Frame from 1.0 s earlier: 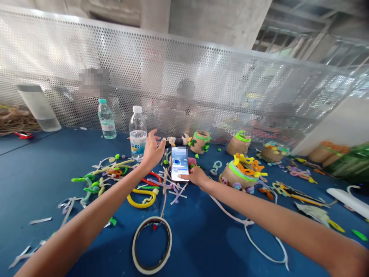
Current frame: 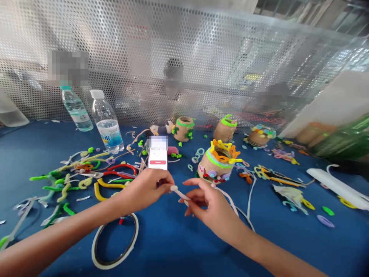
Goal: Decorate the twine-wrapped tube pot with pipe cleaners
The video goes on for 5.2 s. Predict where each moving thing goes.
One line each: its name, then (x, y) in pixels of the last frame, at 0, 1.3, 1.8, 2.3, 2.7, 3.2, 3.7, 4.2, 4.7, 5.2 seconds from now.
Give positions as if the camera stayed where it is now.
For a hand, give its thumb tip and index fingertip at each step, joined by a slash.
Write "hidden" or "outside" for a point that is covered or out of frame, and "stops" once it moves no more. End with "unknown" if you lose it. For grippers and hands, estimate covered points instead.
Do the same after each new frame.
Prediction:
pale pink pipe cleaner: (222, 193) (179, 240) (173, 229) (163, 222) (159, 206) (157, 213) (158, 218) (134, 209) (134, 207) (133, 211)
left hand: (171, 186)/(172, 191) (134, 251)/(139, 271) (110, 236)/(106, 263) (107, 217)/(94, 240) (107, 177)/(110, 185) (152, 144)/(156, 137) (165, 192)/(168, 187) (185, 220)/(185, 223) (183, 214)/(186, 212) (182, 215)/(190, 213)
right hand: (181, 200)/(182, 189) (196, 241)/(198, 261) (209, 229)/(209, 246) (212, 224)/(212, 241) (207, 211)/(214, 226) (207, 203)/(199, 206) (204, 203)/(195, 200) (187, 215)/(186, 213) (186, 217)/(191, 222) (188, 211)/(190, 221)

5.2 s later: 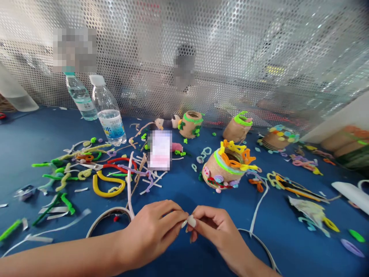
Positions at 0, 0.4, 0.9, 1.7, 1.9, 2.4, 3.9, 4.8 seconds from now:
pale pink pipe cleaner: (130, 208) (135, 217) (139, 219) (146, 242) (146, 243) (136, 215) (141, 215) (141, 217)
left hand: (180, 223)/(190, 222) (186, 215)/(191, 218) (182, 220)/(190, 222) (151, 177)/(156, 174) (151, 177)/(157, 174) (192, 229)/(189, 232) (191, 224)/(199, 219) (190, 237)/(199, 223)
right hand: (187, 221)/(188, 230) (189, 217)/(187, 222) (187, 222)/(186, 225) (191, 216)/(190, 222) (192, 217)/(190, 223) (192, 218)/(192, 222) (199, 215)/(196, 224) (199, 222)/(198, 227)

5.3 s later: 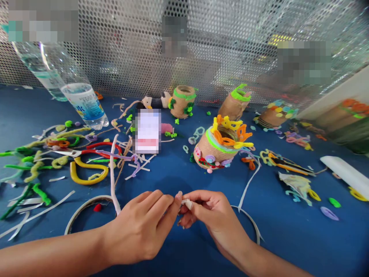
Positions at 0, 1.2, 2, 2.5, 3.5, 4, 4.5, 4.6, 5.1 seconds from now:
left hand: (172, 216)/(182, 203) (175, 202)/(178, 213) (173, 201)/(184, 194) (172, 205)/(186, 198) (172, 207)/(184, 202) (172, 206)/(181, 202) (173, 207)/(182, 201) (175, 206)/(183, 202) (176, 203)/(188, 208)
right hand: (181, 200)/(177, 205) (181, 209)/(173, 209) (183, 196)/(176, 201) (182, 197)/(179, 205) (183, 198)/(182, 205) (183, 199)/(179, 201) (183, 198)/(181, 205) (181, 201)/(182, 209) (180, 210)/(182, 221)

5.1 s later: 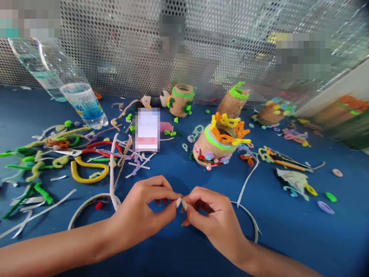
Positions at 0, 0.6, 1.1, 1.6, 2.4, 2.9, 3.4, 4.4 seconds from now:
left hand: (176, 199)/(188, 203) (177, 199)/(189, 202) (176, 199)/(187, 205) (175, 201)/(184, 206) (176, 200)/(183, 208) (174, 200)/(189, 198) (174, 201)/(187, 195) (174, 201)/(184, 198)
right hand: (180, 206)/(182, 216) (176, 207)/(180, 209) (175, 206)/(182, 211) (178, 209)/(190, 219) (177, 208)/(182, 214) (182, 199)/(179, 205) (182, 199)/(178, 205) (182, 199)/(186, 210)

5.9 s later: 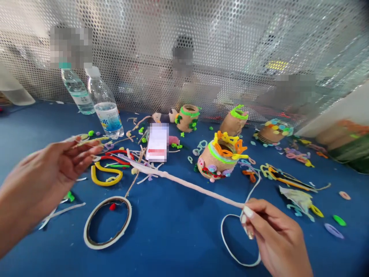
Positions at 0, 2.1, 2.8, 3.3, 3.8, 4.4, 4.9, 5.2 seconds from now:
pale pink pipe cleaner: (182, 182) hidden hidden (189, 230) (188, 230) (189, 230) (186, 222) (186, 223)

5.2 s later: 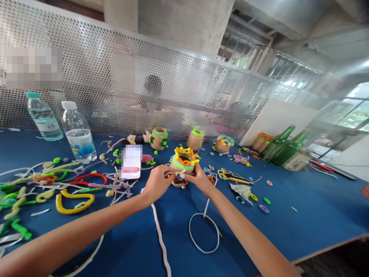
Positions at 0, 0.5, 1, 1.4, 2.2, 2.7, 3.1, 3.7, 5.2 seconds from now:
left hand: (175, 174)/(179, 176) (173, 172)/(177, 172) (176, 171)/(174, 173) (176, 173)/(176, 171) (172, 167)/(171, 169) (173, 169)/(173, 171) (172, 169)/(173, 172) (171, 169)/(170, 174) (173, 173)/(167, 183)
right hand: (181, 175)/(185, 161) (183, 169)/(187, 161) (181, 172)/(185, 161) (181, 172)/(185, 162) (180, 171)/(184, 162) (180, 170)/(185, 163) (178, 168)/(184, 161) (184, 167)/(185, 161) (183, 167)/(185, 162)

